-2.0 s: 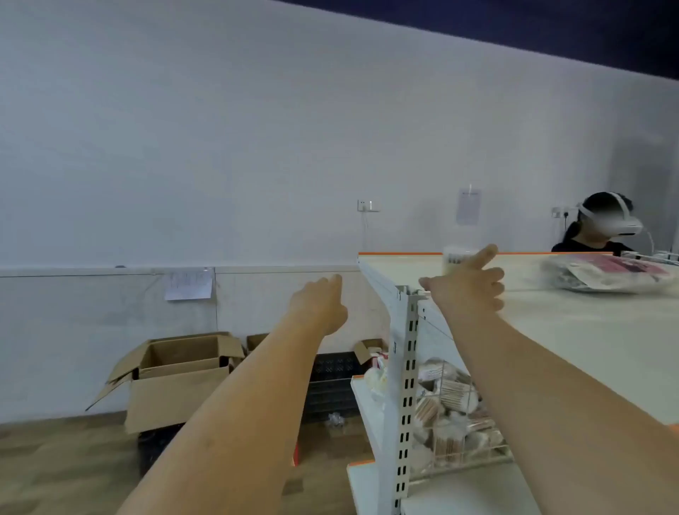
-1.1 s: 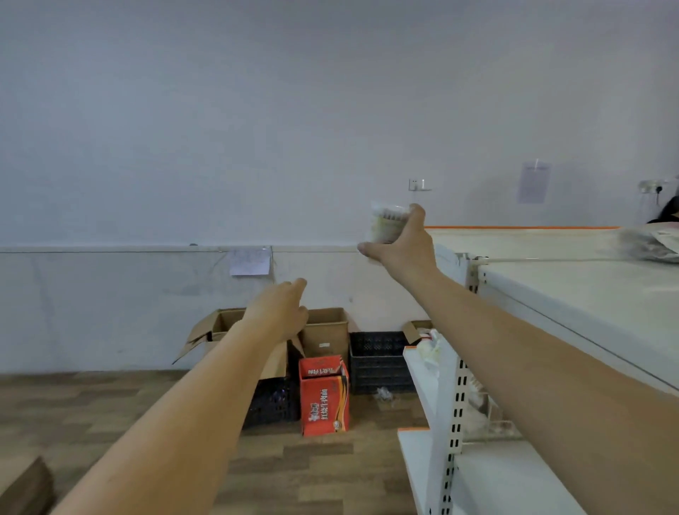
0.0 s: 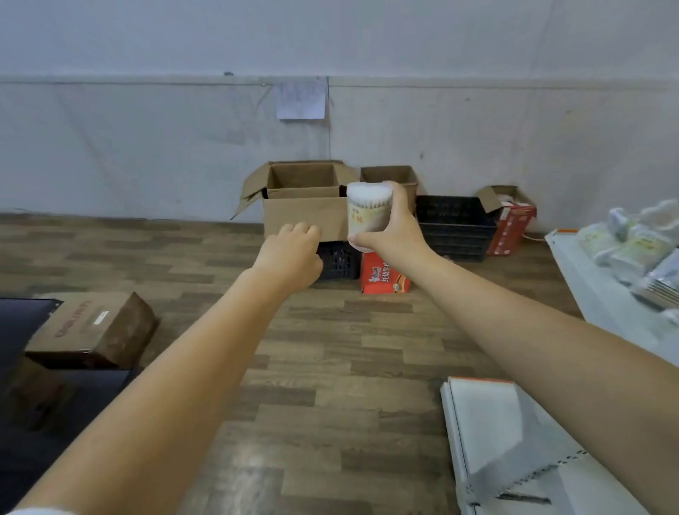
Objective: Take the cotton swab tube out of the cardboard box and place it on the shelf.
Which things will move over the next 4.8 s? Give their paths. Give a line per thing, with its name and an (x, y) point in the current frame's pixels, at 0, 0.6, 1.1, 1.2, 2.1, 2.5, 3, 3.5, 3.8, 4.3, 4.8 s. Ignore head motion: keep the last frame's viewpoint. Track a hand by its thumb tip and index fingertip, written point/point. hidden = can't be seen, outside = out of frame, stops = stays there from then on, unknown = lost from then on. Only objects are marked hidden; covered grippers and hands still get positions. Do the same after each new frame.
round cotton swab tube with yellow label: (368, 216) (391, 182) (460, 163) (474, 161) (633, 153) outside outside outside outside outside outside
left hand: (315, 249)/(314, 231) (364, 206)/(364, 188) (421, 176)/(423, 166) (434, 169)/(437, 160) (597, 170)/(609, 170) outside outside outside outside outside outside
right hand: (349, 235)/(377, 188) (376, 195)/(402, 163) (445, 170)/(477, 151) (458, 166)/(493, 150) (614, 150)/(666, 145) outside outside outside outside outside outside

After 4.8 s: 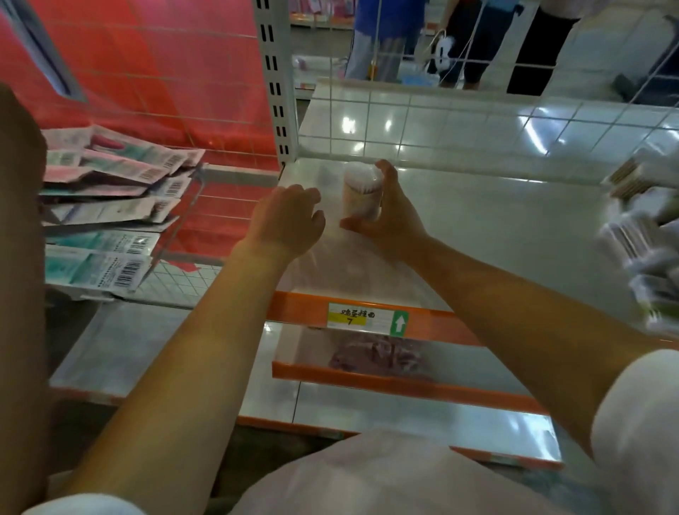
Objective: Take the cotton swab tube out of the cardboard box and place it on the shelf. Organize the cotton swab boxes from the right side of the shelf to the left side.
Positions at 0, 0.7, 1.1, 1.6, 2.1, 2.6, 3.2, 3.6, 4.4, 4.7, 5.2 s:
round cotton swab tube with yellow label: (363, 192) (319, 155) (314, 145) stops
left hand: (321, 203)/(317, 192) (319, 209)/(314, 201) (316, 211)/(313, 201) (319, 210)/(317, 198) (340, 198)/(335, 188) (469, 194)/(458, 178) (659, 217)/(636, 198) outside (678, 286)/(664, 283) outside outside
right hand: (341, 223)/(373, 163) (310, 178)/(342, 129) (308, 164)/(326, 139) (304, 166)/(333, 136) (373, 209)/(361, 177) (487, 210)/(488, 173) (678, 215)/(665, 178) outside outside outside outside

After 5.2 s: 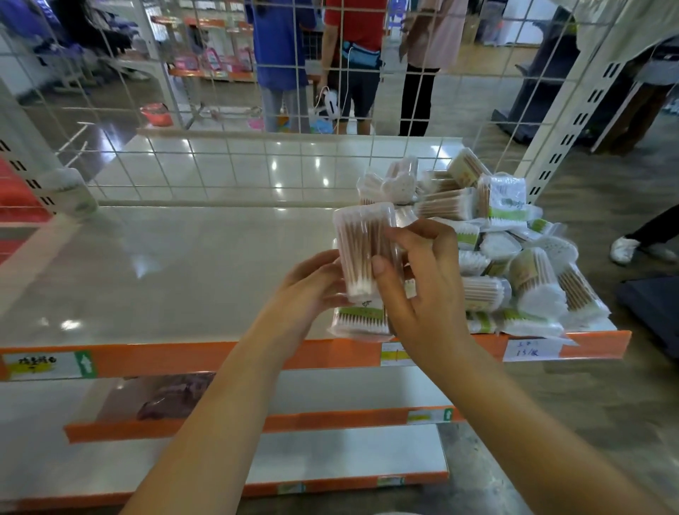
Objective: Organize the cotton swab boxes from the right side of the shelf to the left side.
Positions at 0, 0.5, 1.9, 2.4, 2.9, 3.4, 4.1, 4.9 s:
clear cotton swab tube: (367, 251) (371, 257) (267, 244) (101, 243) (50, 237) (41, 219) (54, 210) (50, 207)
left hand: (350, 265)/(364, 259) (370, 266)/(367, 254) (289, 264)/(243, 206) (111, 257)/(74, 213) (60, 246)/(32, 208) (54, 226)/(31, 196) (55, 221)/(39, 186) (57, 217)/(31, 174)
right hand: (383, 253)/(388, 224) (397, 257)/(387, 237) (293, 252)/(310, 217) (181, 277)/(207, 250) (119, 272)/(149, 249) (98, 278)/(130, 258) (98, 281)/(127, 267) (96, 291)/(123, 278)

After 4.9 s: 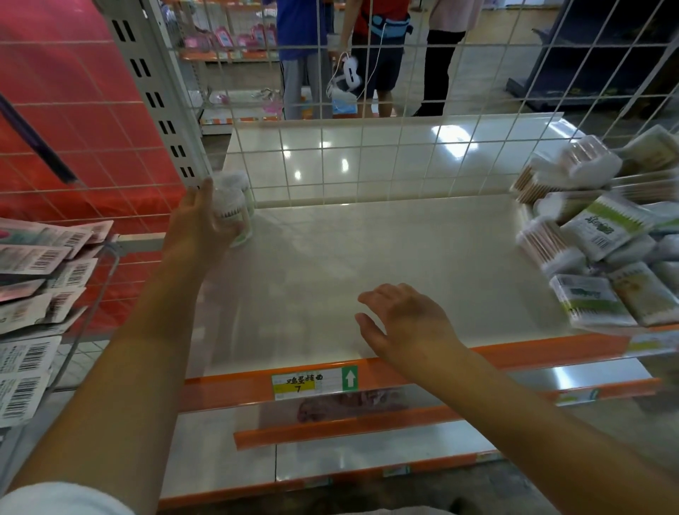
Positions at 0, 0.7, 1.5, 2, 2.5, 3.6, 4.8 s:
flat cotton swab pack with green label: (607, 226) (607, 226) (607, 226) (607, 226) (608, 220) outside (660, 259)
left hand: (243, 225)/(210, 181) (416, 267)/(409, 229) (577, 282)/(560, 247) (627, 260)/(607, 234) (629, 248)/(613, 219) (674, 285)/(646, 249) (659, 278)/(678, 278)
right hand: (354, 303)/(354, 287) (426, 277)/(421, 249) (602, 278)/(588, 238) (676, 222)/(663, 200) (625, 214)/(632, 215) outside outside/(670, 244)

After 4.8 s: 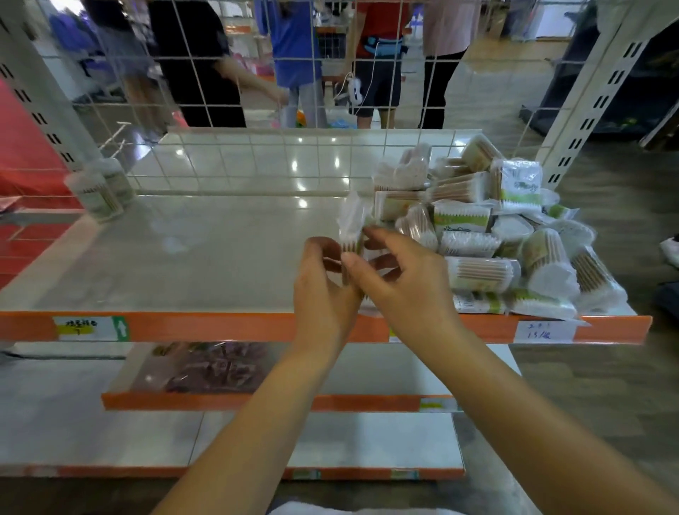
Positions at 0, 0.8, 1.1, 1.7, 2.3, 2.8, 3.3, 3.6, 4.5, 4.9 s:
flat cotton swab pack with green label: (351, 236) (295, 211) (279, 188) (284, 180) stops
round cotton swab tube with yellow label: (548, 265) (548, 265) (548, 265) (548, 265) (548, 265) (548, 265) (548, 265) (548, 265) (535, 265) (546, 262)
left hand: (364, 256)/(348, 250) (266, 247)/(278, 239) (245, 250)/(256, 245) (246, 244)/(255, 240) (255, 242)/(262, 237) (277, 218)/(275, 210) (344, 242)/(344, 231) (410, 261)/(409, 251) (510, 256)/(510, 257) (499, 256)/(502, 254)
right hand: (343, 251)/(355, 222) (302, 196)/(303, 197) (285, 173)/(290, 176) (297, 163)/(299, 162) (300, 169)/(306, 162) (303, 202)/(307, 185) (358, 242)/(349, 208) (432, 264)/(420, 245) (510, 281)/(563, 240) (542, 270)/(589, 231)

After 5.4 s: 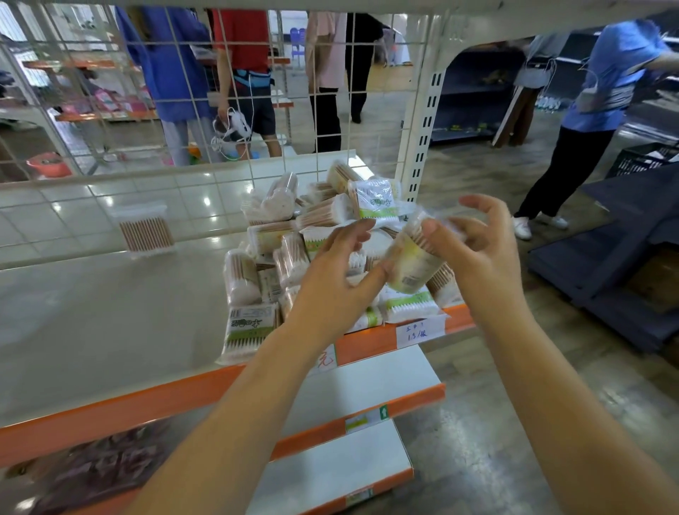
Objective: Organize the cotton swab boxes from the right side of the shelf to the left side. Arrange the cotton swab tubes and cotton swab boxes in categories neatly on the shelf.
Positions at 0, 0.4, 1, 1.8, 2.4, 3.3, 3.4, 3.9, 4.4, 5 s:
round cotton swab tube with yellow label: (417, 254) (384, 249) (268, 277) outside outside outside outside outside outside outside
left hand: (391, 261)/(379, 222) (401, 288)/(377, 223) (285, 289)/(242, 214) outside outside outside outside outside outside outside
right hand: (422, 222)/(454, 197) (406, 214)/(392, 214) (252, 279)/(261, 233) outside outside outside outside outside outside outside

